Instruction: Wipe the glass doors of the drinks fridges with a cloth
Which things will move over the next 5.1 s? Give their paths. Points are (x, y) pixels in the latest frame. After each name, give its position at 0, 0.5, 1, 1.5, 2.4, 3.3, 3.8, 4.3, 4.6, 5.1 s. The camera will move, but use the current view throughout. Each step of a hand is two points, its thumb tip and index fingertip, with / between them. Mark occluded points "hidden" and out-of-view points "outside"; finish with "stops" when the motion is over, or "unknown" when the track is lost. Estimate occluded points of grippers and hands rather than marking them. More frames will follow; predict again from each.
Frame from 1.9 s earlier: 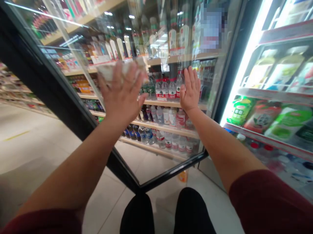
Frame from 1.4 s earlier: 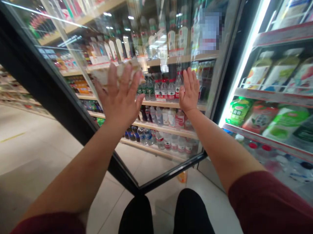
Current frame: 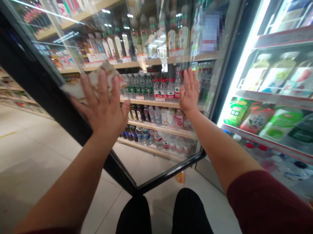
pale patterned cleaning cloth: (93, 84) (123, 87) (148, 103) (155, 108) (146, 107) (148, 97) (163, 97) (180, 89) (189, 76) (199, 75)
left hand: (134, 109)/(125, 85) (151, 111)/(149, 91) (158, 116)/(162, 98) (165, 115)/(171, 101) (156, 113)/(160, 97) (148, 120)/(139, 86) (141, 117)/(132, 99) stops
right hand: (183, 87)/(185, 69) (182, 87)/(184, 70) (182, 87)/(185, 70) (182, 87)/(184, 70) (182, 87)/(184, 70) (148, 116)/(138, 100) (153, 107)/(153, 103) (171, 93)/(172, 78) (181, 81)/(186, 64) (195, 76)/(202, 63)

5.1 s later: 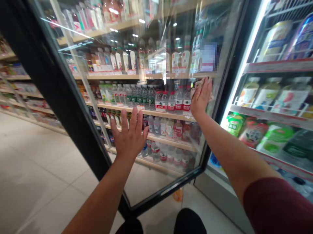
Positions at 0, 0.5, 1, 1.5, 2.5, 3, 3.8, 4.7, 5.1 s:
pale patterned cleaning cloth: (202, 91) (210, 92) (201, 98) (186, 105) (172, 128) (175, 130) (164, 121) (145, 134) (146, 137)
left hand: (147, 129)/(142, 111) (147, 128)/(142, 111) (148, 128)/(142, 111) (147, 128)/(142, 111) (148, 128)/(142, 111) (147, 128)/(142, 111) (144, 126)/(142, 112) (128, 105)/(116, 82) (128, 105)/(117, 83)
right hand: (199, 92)/(204, 81) (207, 92)/(212, 84) (197, 98)/(205, 87) (178, 106)/(180, 92) (165, 126)/(166, 113) (167, 129)/(170, 116) (158, 115)/(158, 101) (139, 136)/(135, 123) (138, 143)/(131, 134)

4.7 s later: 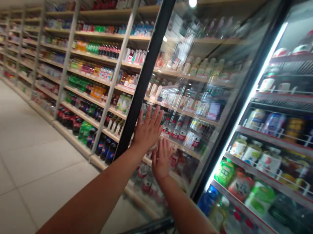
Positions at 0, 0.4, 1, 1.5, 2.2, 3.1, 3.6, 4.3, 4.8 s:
pale patterned cleaning cloth: (162, 152) (159, 155) (159, 173) (177, 165) (200, 148) (197, 134) (182, 137) (158, 121) (183, 124)
left hand: (162, 126)/(163, 110) (160, 126)/(162, 111) (160, 128)/(161, 109) (160, 126)/(161, 108) (161, 126)/(161, 108) (163, 126)/(164, 109) (143, 165)/(145, 151) (142, 164)/(146, 153) (143, 161)/(148, 150)
right hand: (155, 152)/(160, 141) (149, 159)/(149, 148) (154, 171)/(155, 160) (170, 165)/(172, 155) (194, 149)/(202, 143) (190, 136)/(197, 128) (174, 141)/(179, 130) (151, 132)/(145, 123) (172, 132)/(176, 121)

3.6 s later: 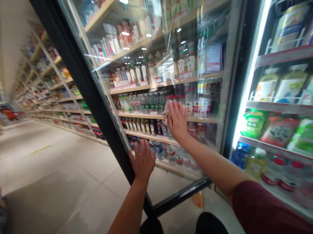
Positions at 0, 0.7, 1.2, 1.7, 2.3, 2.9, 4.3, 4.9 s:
pale patterned cleaning cloth: (175, 112) (137, 109) (169, 98) (187, 114) (205, 126) (219, 115) (148, 85) (182, 117)
right hand: (168, 120)/(168, 107) (135, 124)/(124, 118) (160, 113)/(158, 99) (178, 120)/(178, 108) (197, 126)/(204, 116) (214, 115)/(223, 107) (141, 101)/(138, 86) (174, 117)/(174, 106)

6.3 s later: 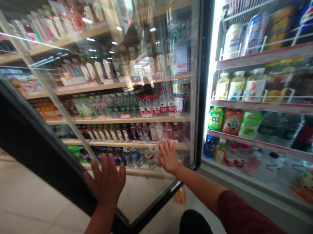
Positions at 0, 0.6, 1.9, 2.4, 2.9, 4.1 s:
pale patterned cleaning cloth: (166, 149) (145, 150) (162, 156) (175, 150) (191, 144) (122, 143)
left hand: (123, 164)/(111, 153) (125, 167)/(113, 154) (126, 168)/(113, 161) unknown
right hand: (160, 150)/(160, 139) (138, 160)/(132, 150) (154, 160)/(151, 150) (169, 150)/(171, 138) (190, 142)/(195, 134) (112, 153)/(103, 140)

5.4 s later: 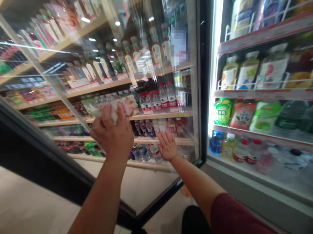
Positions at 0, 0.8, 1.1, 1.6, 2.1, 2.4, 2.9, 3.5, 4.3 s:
pale patterned cleaning cloth: (115, 109) (154, 94) (176, 113) (186, 104) (147, 96) (130, 135) (106, 146) (121, 170) (151, 164)
left hand: (130, 123)/(122, 107) (157, 103)/(160, 92) (176, 114)/(182, 109) (188, 106)/(192, 102) (147, 103)/(153, 95) (123, 138)/(135, 126) (104, 153)/(111, 138) (122, 182)/(125, 166) (127, 173)/(120, 163)
right hand: (159, 145)/(155, 136) (158, 146)/(154, 136) (157, 146)/(155, 139) (157, 146)/(156, 140) (160, 145)/(157, 136) (161, 146)/(157, 136) (162, 146)/(159, 135) (138, 179)/(122, 175) (152, 169)/(142, 166)

